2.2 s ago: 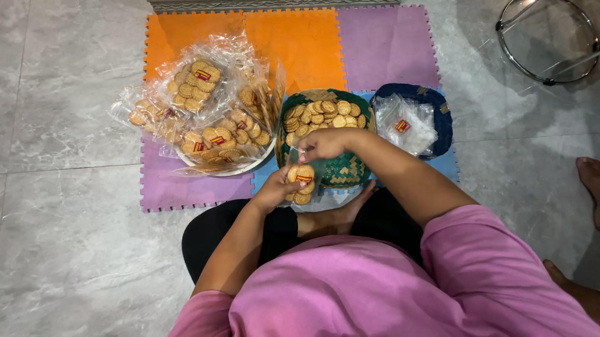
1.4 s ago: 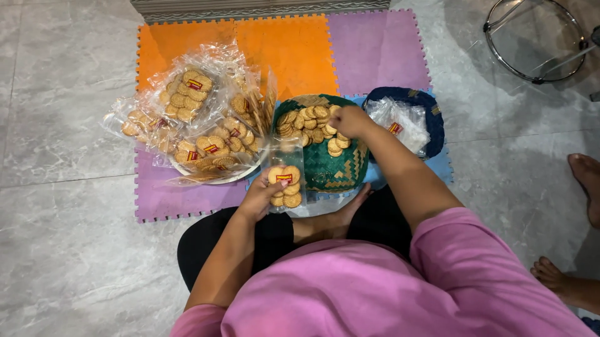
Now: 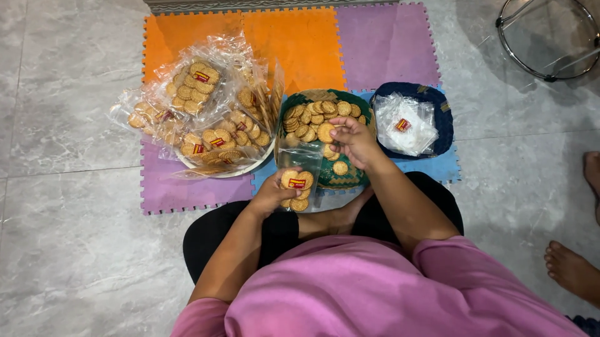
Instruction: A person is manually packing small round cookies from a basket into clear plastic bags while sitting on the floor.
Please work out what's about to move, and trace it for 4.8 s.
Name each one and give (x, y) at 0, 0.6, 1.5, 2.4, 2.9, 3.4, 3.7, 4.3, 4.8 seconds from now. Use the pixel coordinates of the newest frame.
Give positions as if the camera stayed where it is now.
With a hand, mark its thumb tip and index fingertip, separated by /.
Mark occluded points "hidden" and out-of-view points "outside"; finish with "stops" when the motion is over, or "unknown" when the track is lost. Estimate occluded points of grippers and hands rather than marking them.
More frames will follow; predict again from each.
small round cookie: (326, 133) (307, 152) (300, 170) (288, 169) (282, 169) (287, 171) (289, 174) (294, 177) (295, 178)
small round cookie: (340, 168) (340, 168) (340, 168) (340, 168) (336, 161) (333, 156) (317, 135) (307, 160) (308, 171)
left hand: (302, 197)/(299, 170) (303, 201)/(302, 179) (305, 191)/(305, 178) (291, 176)/(291, 170) (286, 174)/(287, 170) (290, 177)/(290, 173) (293, 178)/(293, 174) (298, 183)/(299, 178) (299, 185)/(300, 178)
right hand: (331, 131)/(331, 121) (309, 152)/(309, 145) (305, 166)/(302, 158) (319, 141)/(323, 139) (338, 168)/(337, 163) (337, 154)/(335, 150) (325, 136)/(326, 127) (313, 157)/(308, 153) (302, 170)/(307, 167)

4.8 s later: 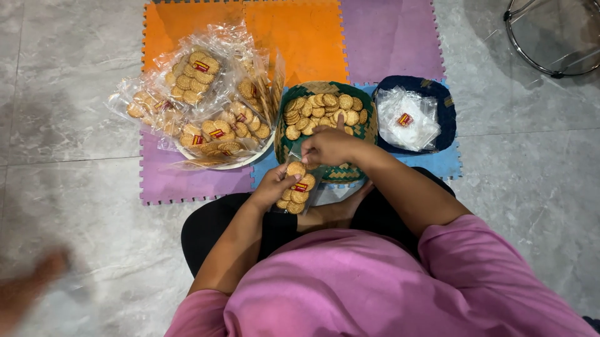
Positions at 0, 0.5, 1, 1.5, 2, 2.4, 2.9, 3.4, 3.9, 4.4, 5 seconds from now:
clear labeled bag of cookies: (298, 184) (298, 184) (299, 184) (302, 183) (301, 185) (297, 179) (304, 180) (322, 183) (319, 179) (327, 179) (323, 176)
left hand: (299, 178)/(301, 171) (299, 177)/(301, 168) (305, 184)/(303, 166) (306, 182)/(304, 166) (307, 178)/(302, 162) (299, 169)/(294, 157) (302, 163)/(301, 165) (314, 152)/(314, 152) (300, 140)/(304, 148) (318, 147)/(315, 157) (301, 140)/(307, 155)
right hand: (303, 163)/(308, 160) (307, 169)/(311, 164) (312, 166)/(314, 164) (309, 163)/(311, 158) (305, 164)/(303, 161) (304, 142)/(305, 119) (304, 156)/(306, 149) (318, 153)/(318, 149) (311, 147)/(314, 145) (315, 144)/(321, 147) (336, 135)/(328, 144)

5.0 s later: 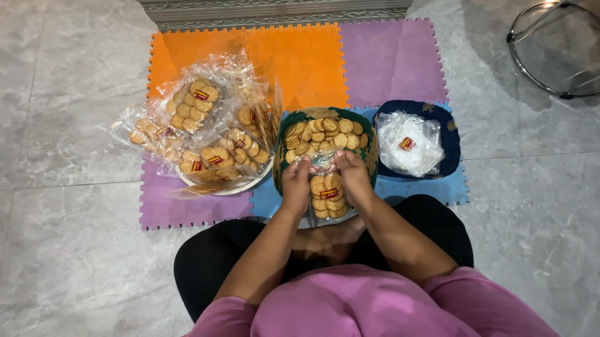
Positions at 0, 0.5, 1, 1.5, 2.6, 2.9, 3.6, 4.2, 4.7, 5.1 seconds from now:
clear labeled bag of cookies: (327, 192) (327, 190) (323, 193) (321, 193) (314, 191) (314, 191) (310, 194) (317, 196) (314, 200) (318, 197)
left hand: (306, 156)/(312, 171) (306, 154)/(310, 170) (311, 158)/(311, 166) (309, 159)/(310, 169) (291, 157)/(294, 165) (290, 160)/(294, 169) (286, 166)/(288, 176) (295, 176)/(296, 182) (299, 176)/(300, 178) (294, 175)/(296, 179)
right hand: (340, 151)/(332, 160) (332, 152)/(329, 157) (326, 159)/(325, 164) (332, 153)/(335, 159) (305, 164)/(312, 163) (318, 158)/(315, 164) (314, 160)/(311, 165) (313, 163)/(312, 167) (302, 171)/(309, 170) (312, 164)/(314, 166)

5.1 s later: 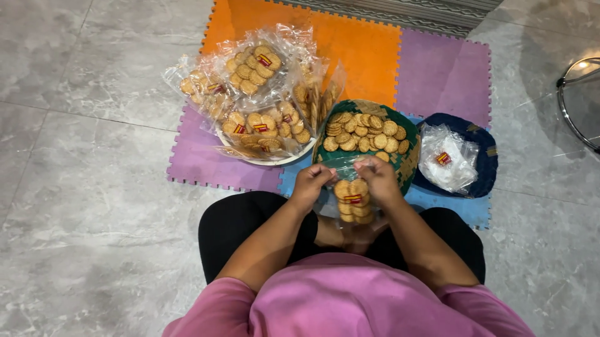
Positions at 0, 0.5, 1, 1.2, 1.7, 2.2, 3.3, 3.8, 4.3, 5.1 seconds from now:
clear labeled bag of cookies: (352, 198) (336, 119) (254, 104) (256, 128) (260, 134) stops
clear labeled plastic bag: (444, 158) (444, 158) (444, 158) (444, 158) (444, 158) (444, 158) (450, 161) (447, 140) (366, 174) (354, 206)
left hand: (334, 170)/(335, 175) (339, 182)/(340, 182) (337, 180)/(339, 183) (332, 178)/(335, 181) (332, 188)/(328, 191) (293, 194)/(263, 199) (279, 193)/(260, 193) (341, 191)/(338, 172) (387, 158)/(359, 130) (362, 194)/(392, 169)
right hand: (354, 164)/(355, 166) (351, 106)/(354, 102) (295, 95)/(295, 94) (291, 126)/(293, 125) (392, 160)/(394, 161) (428, 181)/(456, 162) (441, 173)/(445, 173) (440, 157)/(446, 142) (360, 194)/(366, 180) (369, 190)/(378, 174)

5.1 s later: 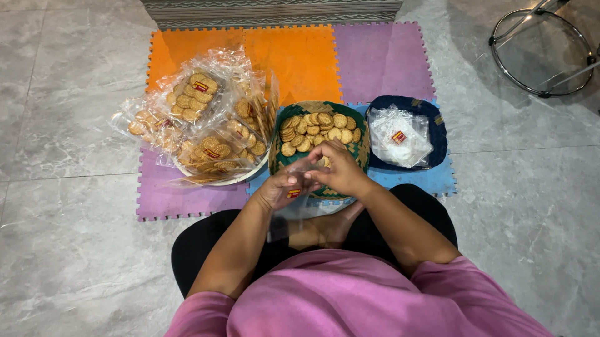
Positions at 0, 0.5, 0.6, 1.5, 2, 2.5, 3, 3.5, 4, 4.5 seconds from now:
clear labeled plastic bag: (293, 194) (290, 198) (288, 200) (300, 189) (277, 183) (284, 190) (288, 194) (301, 190) (292, 178) (293, 181)
small round cookie: hidden hidden hidden hidden (320, 159) (313, 139) (298, 169) (307, 170) (285, 165) (286, 168)
left hand: (294, 180)/(319, 152) (291, 183)/(317, 162) (290, 186)/(317, 165) (295, 164)/(307, 157) (247, 158)/(282, 157) (263, 160)/(295, 164) (281, 170)/(298, 172) (307, 183)/(302, 163) (295, 171)/(288, 156) (297, 175)/(290, 157)
right hand: (307, 176)/(310, 160) (314, 183)/(318, 177) (312, 185)/(316, 180) (304, 174)/(312, 173) (319, 160)/(318, 148) (314, 141)/(319, 127) (295, 169)/(292, 162) (304, 174)/(304, 163) (323, 135)/(322, 131) (330, 155)/(332, 151)

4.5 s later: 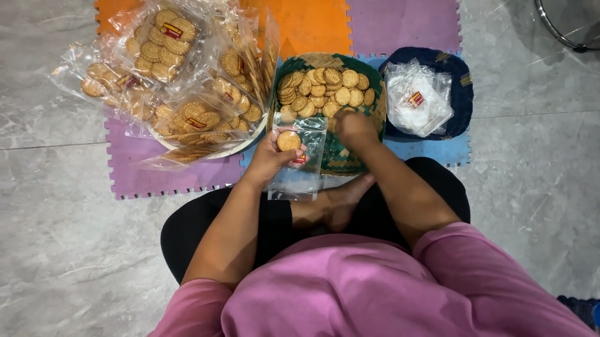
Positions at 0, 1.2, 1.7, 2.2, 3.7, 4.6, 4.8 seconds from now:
clear labeled plastic bag: (297, 157) (298, 163) (300, 156) (304, 157) (306, 123) (300, 132) (300, 136)
small round cookie: (289, 141) (294, 147) (293, 137) (297, 148) (271, 130) (266, 135) (265, 134)
small round cookie: (334, 124) (315, 141) (314, 139) (317, 147) (284, 146) (277, 149) (275, 147)
left hand: (303, 151)/(294, 130) (305, 161)/(304, 133) (303, 149)/(300, 127) (314, 143)/(312, 134) (275, 134)/(272, 127) (269, 138)/(266, 131) (268, 138)/(266, 131)
right hand: (336, 125)/(338, 119) (321, 145)/(309, 135) (318, 140)/(311, 121) (311, 133)/(313, 132) (328, 113)/(328, 110) (327, 136)/(327, 125) (333, 123)/(333, 125)

